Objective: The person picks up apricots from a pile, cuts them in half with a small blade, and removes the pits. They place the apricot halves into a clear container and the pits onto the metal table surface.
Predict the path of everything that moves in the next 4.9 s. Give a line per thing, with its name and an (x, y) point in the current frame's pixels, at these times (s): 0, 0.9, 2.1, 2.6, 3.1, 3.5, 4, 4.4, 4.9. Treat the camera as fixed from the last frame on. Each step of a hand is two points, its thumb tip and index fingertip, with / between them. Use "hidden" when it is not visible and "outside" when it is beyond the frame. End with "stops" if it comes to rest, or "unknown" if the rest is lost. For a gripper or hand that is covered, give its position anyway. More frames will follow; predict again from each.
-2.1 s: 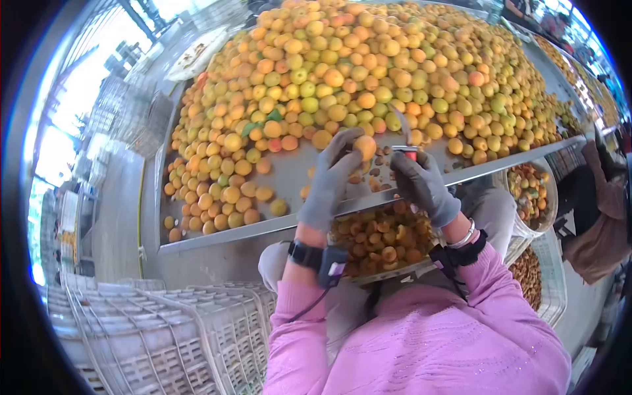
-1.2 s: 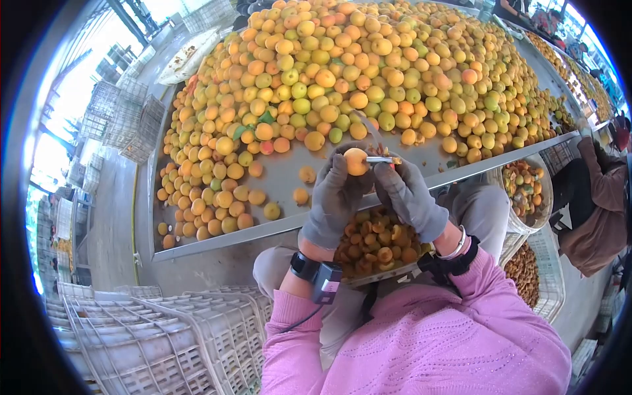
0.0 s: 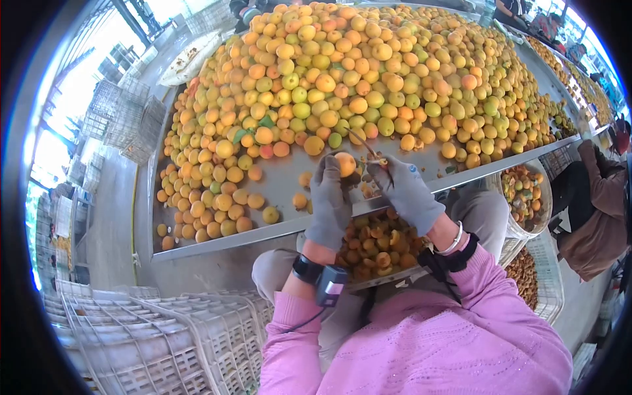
curved knife with red handle: (377, 161) (377, 188) (394, 190) (397, 189) (401, 151) (408, 151) (433, 140) (420, 122) (406, 113)
orange apricot: (344, 165) (354, 172) (369, 175) (367, 180) (384, 172) (382, 179) (378, 186) (367, 179) (355, 172)
left hand: (333, 160)/(346, 160) (360, 175)/(362, 164) (375, 186)/(380, 165) (374, 187)/(380, 173) (389, 176)/(384, 167) (363, 169)/(381, 180) (365, 165)/(388, 173) (379, 170)/(390, 179) (348, 160)/(358, 162)
right hand: (372, 169)/(380, 169) (369, 196)/(371, 194) (383, 201)/(374, 212) (389, 198)/(390, 213) (390, 151)/(385, 163) (382, 157)/(383, 157) (407, 150)/(404, 162) (400, 119)/(394, 131) (380, 112)/(376, 126)

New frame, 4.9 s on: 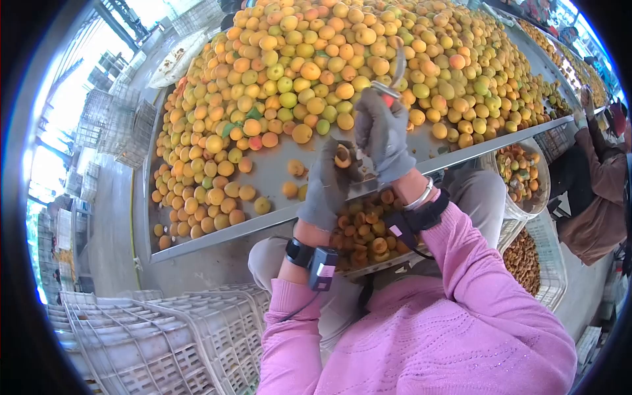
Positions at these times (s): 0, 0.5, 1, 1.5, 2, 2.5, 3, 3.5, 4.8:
curved knife with red handle: (389, 92) (407, 126) (402, 138) (364, 160) (371, 158) (374, 158) (364, 162) (361, 165) (381, 175)
pinkish-orange apricot: (295, 168) (295, 168) (314, 163) (343, 156) (347, 162) (350, 166) (334, 151) (343, 152) (357, 158)
left hand: (335, 145)/(345, 145) (355, 155)/(348, 155) (300, 168)/(289, 163) (329, 150)/(345, 146) (351, 165)/(353, 149) (357, 170)/(356, 149) (330, 150)/(337, 140) (338, 153)/(341, 145) (363, 165)/(363, 153)
right hand: (362, 93)/(359, 107) (390, 129)/(386, 142) (386, 142)/(384, 156) (359, 172)/(352, 175) (364, 167)/(354, 166) (362, 167)/(361, 176) (358, 170)/(363, 168) (354, 175)/(353, 158) (369, 184)/(363, 190)

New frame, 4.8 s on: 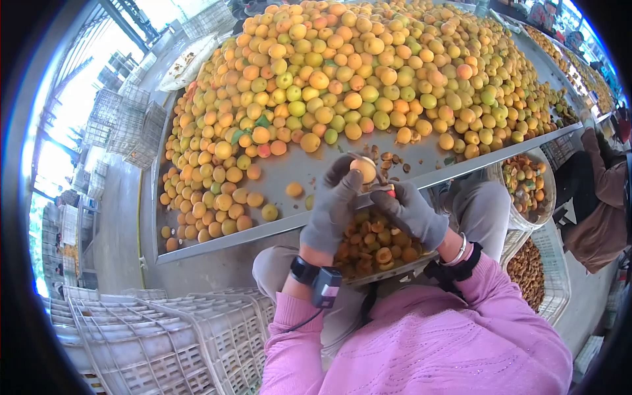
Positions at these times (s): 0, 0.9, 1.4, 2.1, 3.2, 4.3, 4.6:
curved knife with red handle: (386, 187) (388, 192) (398, 156) (381, 155) (370, 168) (374, 110) (382, 107)
pinkish-orange apricot: (362, 171) (356, 175) (365, 172) hidden (357, 190) (358, 184) (359, 183)
left hand: (368, 177)/(369, 165) (357, 183)/(361, 158) (372, 178)/(373, 168) (361, 167)/(376, 178) (338, 163)/(367, 167) (353, 165)/(364, 170) (352, 163)/(361, 159)
right hand: (375, 196)/(368, 201) (376, 204)/(371, 212) (385, 166)/(376, 183) (365, 156)/(372, 161) (362, 185)/(359, 168) (350, 114)/(352, 138) (353, 105)/(353, 129)

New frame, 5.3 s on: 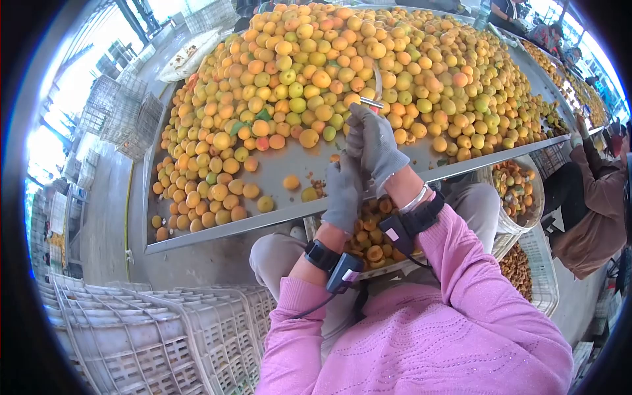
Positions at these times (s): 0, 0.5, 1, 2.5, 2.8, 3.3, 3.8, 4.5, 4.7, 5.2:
curved knife with red handle: (374, 104) (410, 123) (411, 128) (359, 170) (363, 161) (356, 177) (364, 182) (419, 199) (435, 204) (447, 220)
small yellow-orange apricot: (290, 183) (290, 183) hidden (345, 177) (339, 172) (334, 168) (346, 174) (428, 186) (451, 189) (434, 217)
left hand: (349, 150)/(359, 156) (341, 150)/(342, 152) (323, 161)/(315, 159) (341, 164)/(353, 168) (329, 157)/(331, 161) (316, 166)/(346, 154) (335, 166)/(350, 162) (429, 190)/(419, 178) (442, 189)/(431, 175) (426, 226)/(427, 209)
right hand: (353, 103)/(354, 120) (392, 119)/(391, 137) (398, 126)/(393, 140) (352, 175)/(349, 175) (358, 167)/(371, 161) (349, 185)/(351, 175) (355, 192)/(356, 188) (411, 211)/(394, 212) (428, 215)/(410, 209) (444, 236)/(435, 231)

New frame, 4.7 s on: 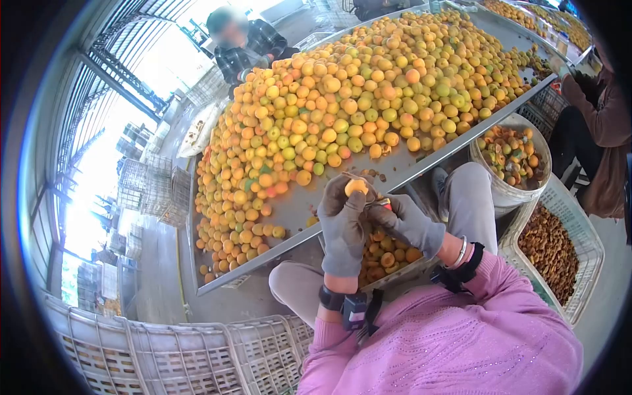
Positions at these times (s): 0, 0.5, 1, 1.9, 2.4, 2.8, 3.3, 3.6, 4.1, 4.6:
curved knife with red handle: (381, 201) (403, 211) (413, 170) (397, 180) (357, 189) (324, 141) (311, 146) (332, 126) (329, 153) (305, 149)
small yellow-orange apricot: (357, 188) (373, 212) (397, 194) (382, 215) (331, 200) (333, 201) (332, 202) (316, 190) hidden hidden
golden yellow apricot: (355, 144) (355, 144) (355, 144) (355, 144) (355, 144) (355, 144) (355, 144) (355, 144) (342, 157) (324, 172)
left hand: (356, 189)/(357, 181) (377, 222)/(379, 207) (390, 191)/(387, 185) (366, 218)/(379, 217) (320, 185)/(340, 185) (316, 184)/(338, 187) (314, 181)/(323, 177) (315, 183)/(318, 178) (333, 188)/(344, 185) (299, 184)/(308, 178)
right hand: (372, 212)/(363, 212) (399, 226)/(401, 224) (404, 171)/(400, 180) (386, 189)/(381, 191) (349, 201)/(350, 203) (308, 148)/(313, 161) (297, 153)/(302, 165) (320, 130)/(324, 143) (329, 159)/(334, 152) (297, 173)/(298, 159)

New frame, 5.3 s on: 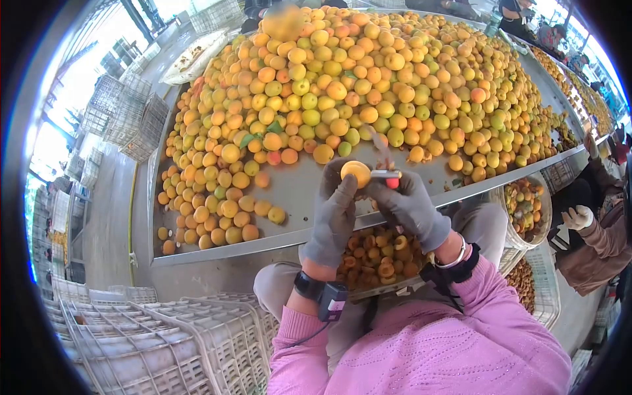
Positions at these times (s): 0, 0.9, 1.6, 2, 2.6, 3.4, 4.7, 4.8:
curved knife with red handle: (388, 174) (385, 180) (385, 184) (380, 185) (379, 192) (399, 207) (407, 213) (410, 212)
golden yellow apricot: (355, 175) (355, 182) (363, 188) (348, 176) (365, 180) (376, 182) (375, 196) (372, 205)
left hand: (348, 175)/(354, 162) (343, 174)/(367, 165) (354, 180)/(370, 175) (332, 173)/(350, 167) (343, 178)/(372, 169) (372, 190)/(378, 175) (383, 217)/(385, 188) (382, 223)/(386, 201)
right hand: (372, 189)/(365, 185) (386, 186)/(374, 192) (380, 188)/(371, 194) (374, 192)/(379, 189) (371, 201)/(373, 191) (388, 212)/(380, 215) (400, 225)/(397, 237) (402, 229)/(407, 235)

